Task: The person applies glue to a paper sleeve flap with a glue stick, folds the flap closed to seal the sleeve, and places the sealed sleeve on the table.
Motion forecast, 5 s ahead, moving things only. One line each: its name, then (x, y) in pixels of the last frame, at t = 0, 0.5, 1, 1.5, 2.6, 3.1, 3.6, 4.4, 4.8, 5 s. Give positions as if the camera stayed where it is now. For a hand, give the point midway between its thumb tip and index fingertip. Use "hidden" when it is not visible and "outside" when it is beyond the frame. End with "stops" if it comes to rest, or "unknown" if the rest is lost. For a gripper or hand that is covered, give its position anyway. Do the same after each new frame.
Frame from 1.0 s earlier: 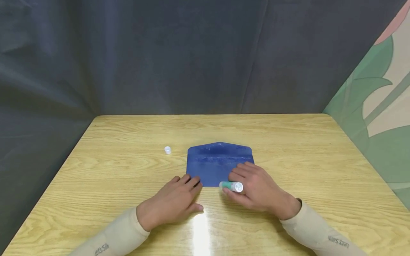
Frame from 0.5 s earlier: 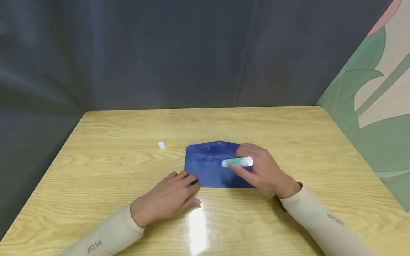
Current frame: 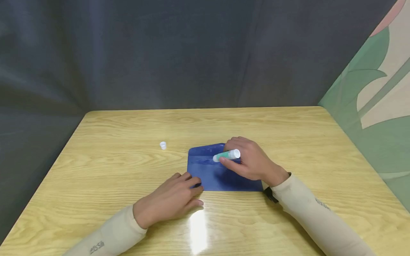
green and white glue stick: (227, 156) (209, 156) (196, 153) (191, 154) (190, 156) (192, 153) (192, 152) (192, 150) (199, 150) (202, 151)
right hand: (227, 160) (214, 161) (200, 158) (196, 160) (196, 162) (197, 160) (198, 159) (198, 158) (205, 158) (208, 158)

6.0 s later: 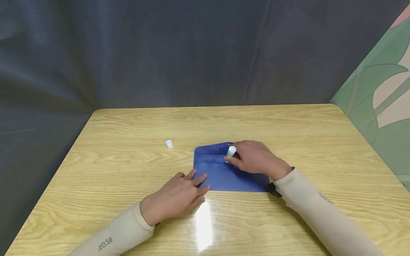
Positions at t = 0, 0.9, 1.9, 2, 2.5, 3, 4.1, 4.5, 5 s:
green and white glue stick: (230, 153) (260, 155) (262, 156) (261, 156) (243, 155) (222, 153) (200, 152) (197, 152) (202, 152)
right hand: (236, 161) (265, 163) (269, 163) (268, 164) (250, 163) (229, 161) (206, 159) (202, 158) (209, 160)

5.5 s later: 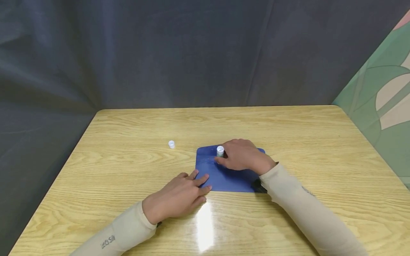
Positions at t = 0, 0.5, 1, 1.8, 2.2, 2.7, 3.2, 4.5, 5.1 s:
green and white glue stick: (220, 153) (241, 153) (260, 154) (265, 147) (227, 151) (201, 154) (198, 154) (212, 154) (232, 154)
right hand: (227, 162) (249, 162) (267, 164) (269, 156) (230, 156) (204, 160) (204, 160) (214, 156) (239, 162)

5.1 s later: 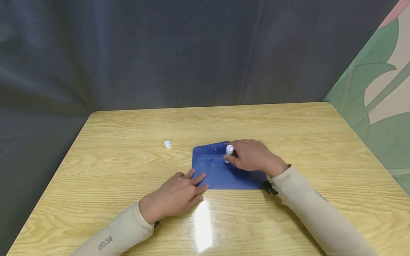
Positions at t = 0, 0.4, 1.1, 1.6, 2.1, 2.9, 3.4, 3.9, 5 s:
green and white glue stick: (229, 152) (247, 152) (264, 154) (251, 153) (237, 179) (238, 187) (235, 188) (236, 189) (236, 191)
right hand: (235, 160) (252, 161) (269, 162) (254, 158) (239, 179) (243, 188) (245, 190) (247, 191) (246, 194)

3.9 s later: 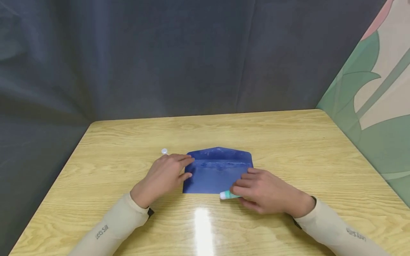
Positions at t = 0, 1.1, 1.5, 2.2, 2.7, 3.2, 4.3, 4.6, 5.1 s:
left hand: (199, 171) (202, 170) (202, 172) (200, 177) (200, 179) (201, 177) (203, 175) (205, 173) (208, 173)

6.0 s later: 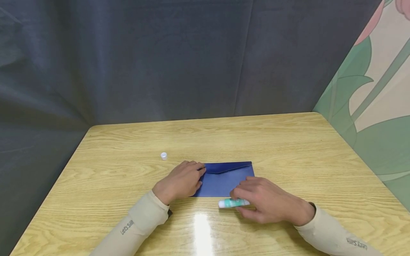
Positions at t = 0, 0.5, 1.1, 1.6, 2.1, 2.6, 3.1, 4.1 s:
blue paper envelope: (219, 179) (219, 179) (218, 179) (220, 179) (221, 179) (225, 180) (226, 181) (224, 187)
left hand: (209, 176) (212, 176) (215, 177) (220, 176) (226, 177) (228, 177) (230, 176) (242, 171)

